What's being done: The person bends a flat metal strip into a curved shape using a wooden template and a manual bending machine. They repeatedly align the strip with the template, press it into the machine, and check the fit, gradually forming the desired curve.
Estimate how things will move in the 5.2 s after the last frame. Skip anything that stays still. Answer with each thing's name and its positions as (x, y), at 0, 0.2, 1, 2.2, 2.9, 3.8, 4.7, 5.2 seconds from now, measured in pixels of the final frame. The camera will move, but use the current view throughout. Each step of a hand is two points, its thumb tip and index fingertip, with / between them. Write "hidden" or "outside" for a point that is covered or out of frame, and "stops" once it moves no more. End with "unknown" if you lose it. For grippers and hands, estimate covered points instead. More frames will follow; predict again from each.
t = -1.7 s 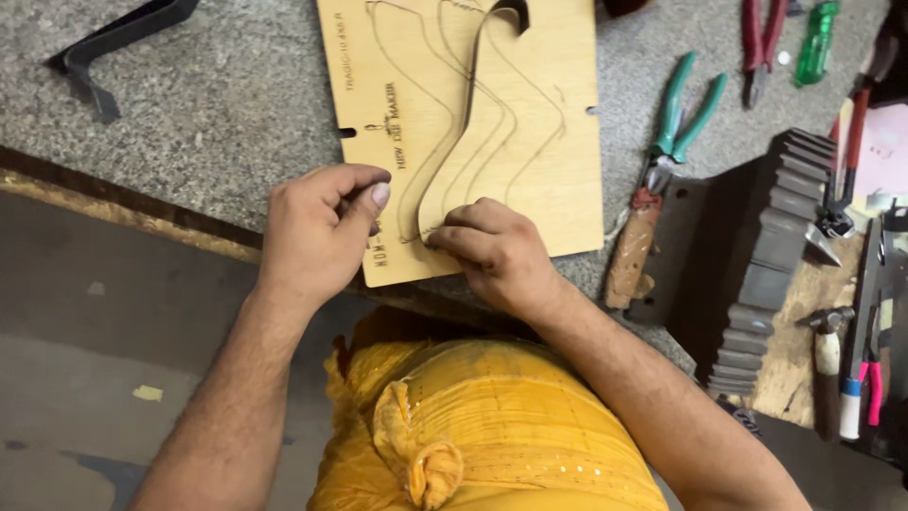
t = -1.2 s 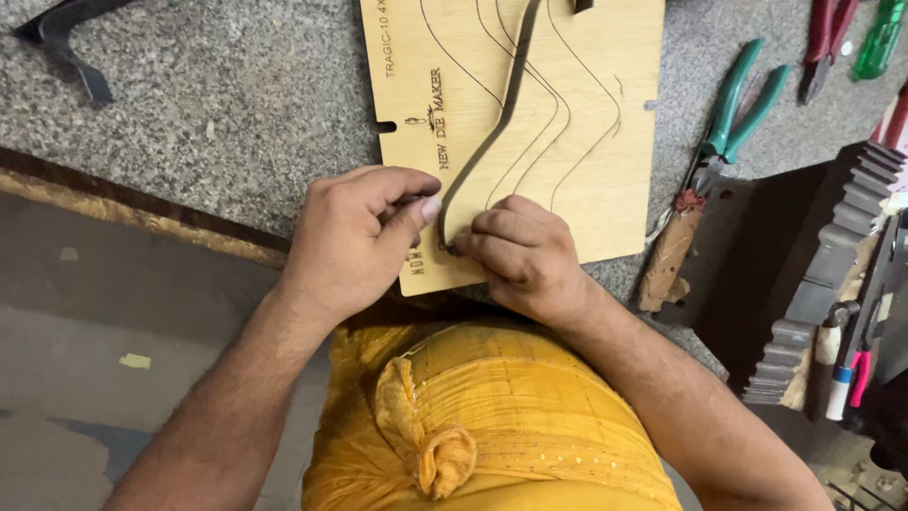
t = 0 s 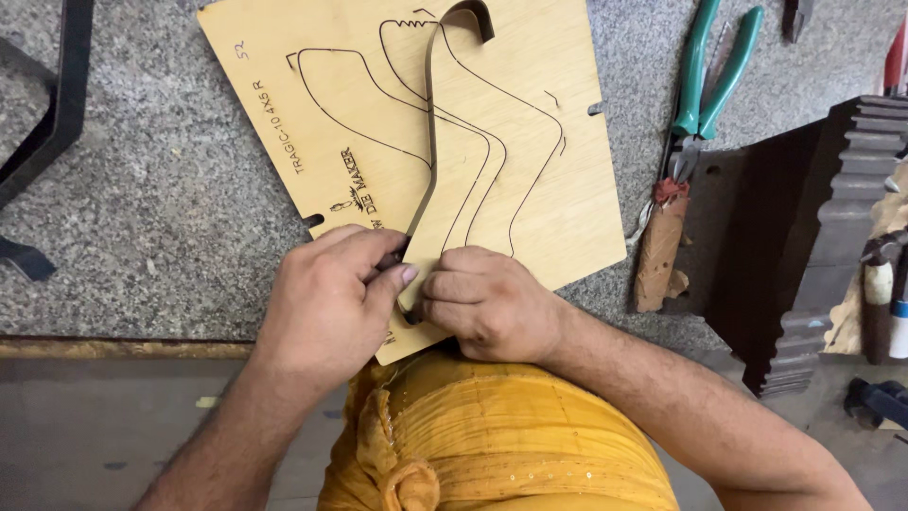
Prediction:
curved dark metal strip: (433, 168) (434, 164) (430, 166) outside outside outside outside (891, 229)
bending machine's steel lever: hidden hidden hidden (901, 470) outside (832, 505) outside outside
left hand: (406, 267)/(402, 237) (407, 265)/(411, 223) (423, 219)/(418, 192) outside outside outside outside outside
right hand: (448, 327)/(430, 314) (449, 330)/(433, 317) (453, 329)/(432, 317) (873, 456)/(893, 475) (855, 493)/(857, 507) outside outside outside

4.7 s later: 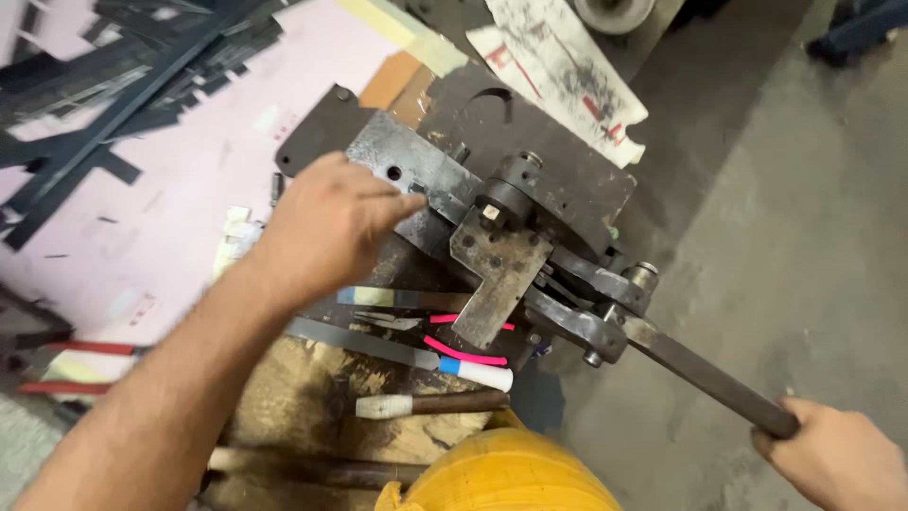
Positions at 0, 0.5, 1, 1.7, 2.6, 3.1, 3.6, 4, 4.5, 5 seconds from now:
curved dark metal strip: (440, 170) outside outside outside outside outside outside outside outside outside
bending machine's steel lever: (766, 416) (637, 425) hidden hidden hidden hidden hidden hidden hidden hidden
left hand: (381, 203)/(413, 201) outside outside outside outside outside outside outside outside outside
right hand: (754, 433)/(770, 418) (577, 419)/(593, 392) outside outside outside outside outside outside outside outside

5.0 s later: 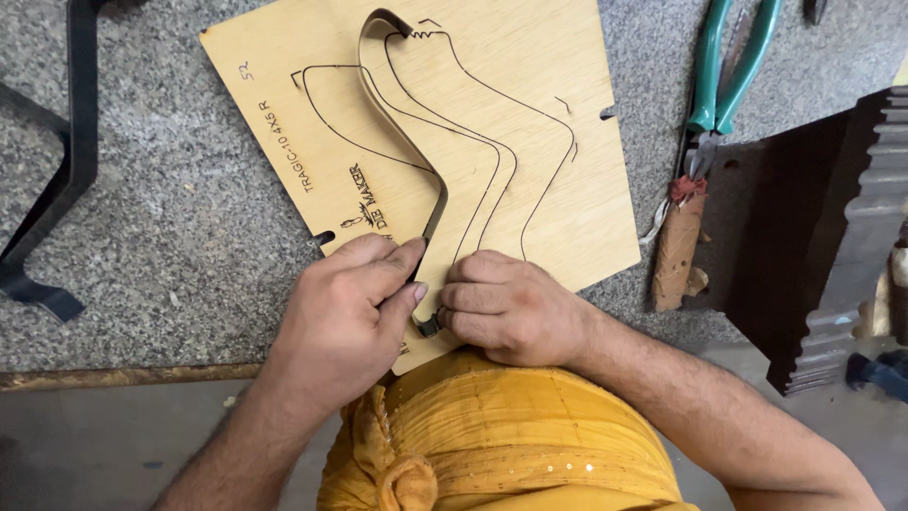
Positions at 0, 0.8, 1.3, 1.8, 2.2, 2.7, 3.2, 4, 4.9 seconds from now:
curved dark metal strip: (441, 185) (433, 201) (782, 246) outside outside outside outside outside (413, 220)
bending machine's steel lever: hidden hidden hidden outside (887, 493) (856, 486) (856, 495) (892, 453) hidden
left hand: (418, 287)/(424, 242) (439, 268)/(425, 214) (751, 276)/(765, 253) outside outside outside outside outside (436, 251)/(434, 217)
right hand: (462, 334)/(452, 324) (466, 357)/(461, 342) (834, 409)/(877, 406) outside outside outside/(906, 479) (898, 473)/(895, 474) outside (634, 418)/(642, 399)

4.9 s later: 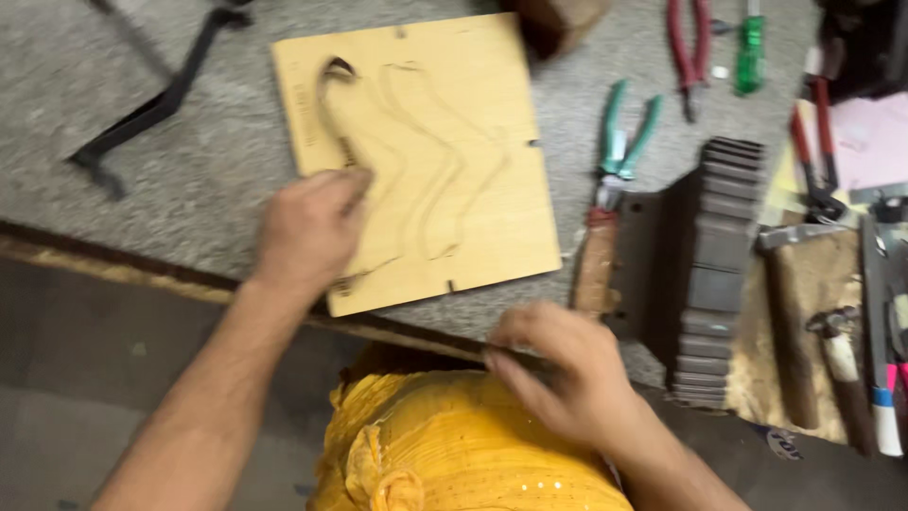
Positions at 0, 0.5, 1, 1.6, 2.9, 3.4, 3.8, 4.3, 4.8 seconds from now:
curved dark metal strip: (352, 163) (390, 163) (403, 163) (400, 165) (410, 178) (474, 173) (727, 270) (897, 356) outside
small hammer with white-taped handle: (843, 369) (843, 369) (843, 369) (843, 369) (843, 369) (843, 369) (849, 371) (840, 390) outside
left hand: (366, 194)/(368, 166) (314, 245)/(312, 225) (327, 244)/(328, 229) (357, 222)/(358, 204) (386, 214)/(389, 191) (446, 209)/(450, 182) (690, 304)/(709, 269) (870, 377)/(886, 348) outside
right hand: (495, 359)/(500, 333) (387, 278)/(369, 264) (393, 281)/(371, 262) (405, 285)/(372, 261) (406, 294)/(382, 277) (710, 326)/(730, 323) (790, 360)/(826, 350) (847, 410)/(866, 412) outside

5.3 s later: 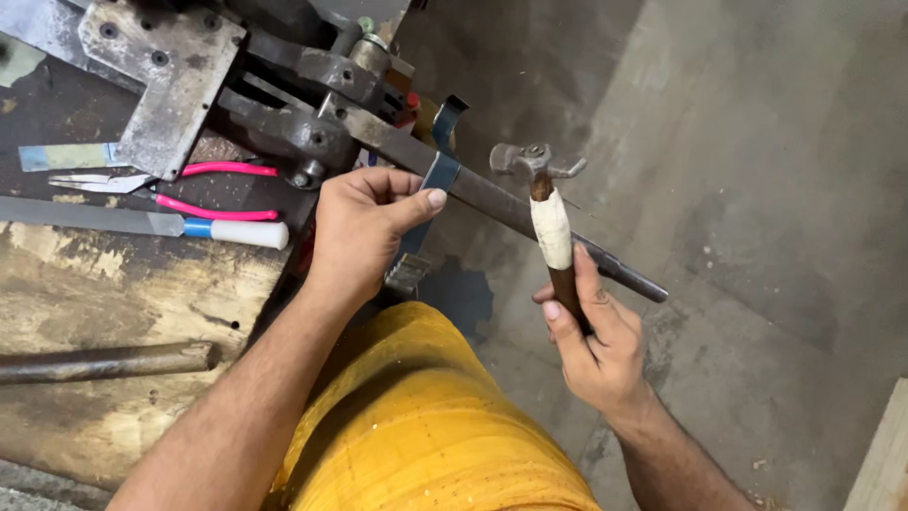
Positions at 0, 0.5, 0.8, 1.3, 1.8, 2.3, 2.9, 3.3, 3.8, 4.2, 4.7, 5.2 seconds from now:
curved dark metal strip: (441, 173) (437, 178) (441, 171) (347, 145) outside outside outside outside outside outside outside outside
small hammer with white-taped handle: (555, 241) (514, 234) (528, 231) (532, 252) (123, 303) (134, 292) stops
left hand: (438, 198)/(433, 195) (439, 198)/(434, 192) (439, 194)/(433, 193) (349, 204)/(344, 183) outside outside outside outside outside outside outside outside
right hand: (550, 306)/(576, 245) (536, 293)/(545, 240) (533, 286)/(542, 232) (518, 310)/(534, 256) (150, 364)/(81, 344) outside outside outside outside outside outside outside

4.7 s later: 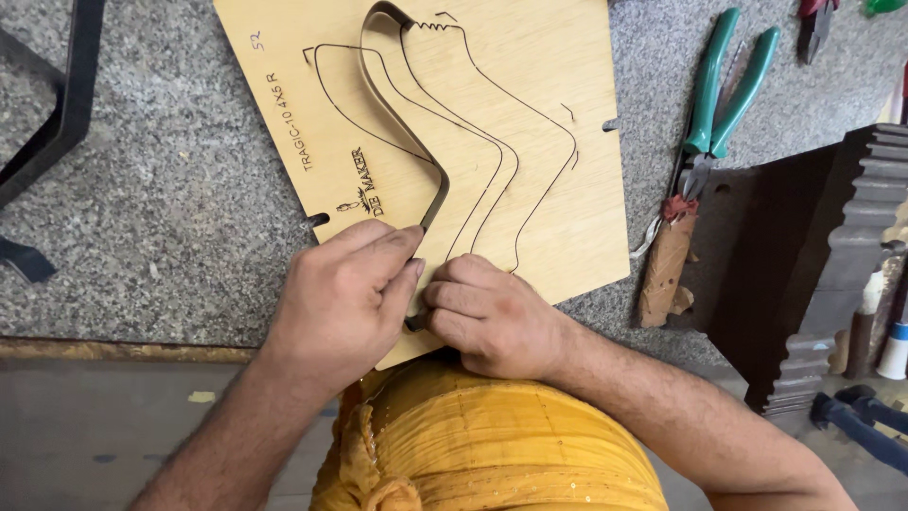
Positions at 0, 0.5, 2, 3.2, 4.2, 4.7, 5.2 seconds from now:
curved dark metal strip: (443, 179) (445, 178) outside outside outside outside outside
left hand: (416, 263)/(420, 237) (423, 258)/(430, 208) outside outside outside outside outside
right hand: (448, 342)/(442, 328) (463, 336)/(437, 323) outside outside (855, 500)/(855, 497) outside outside

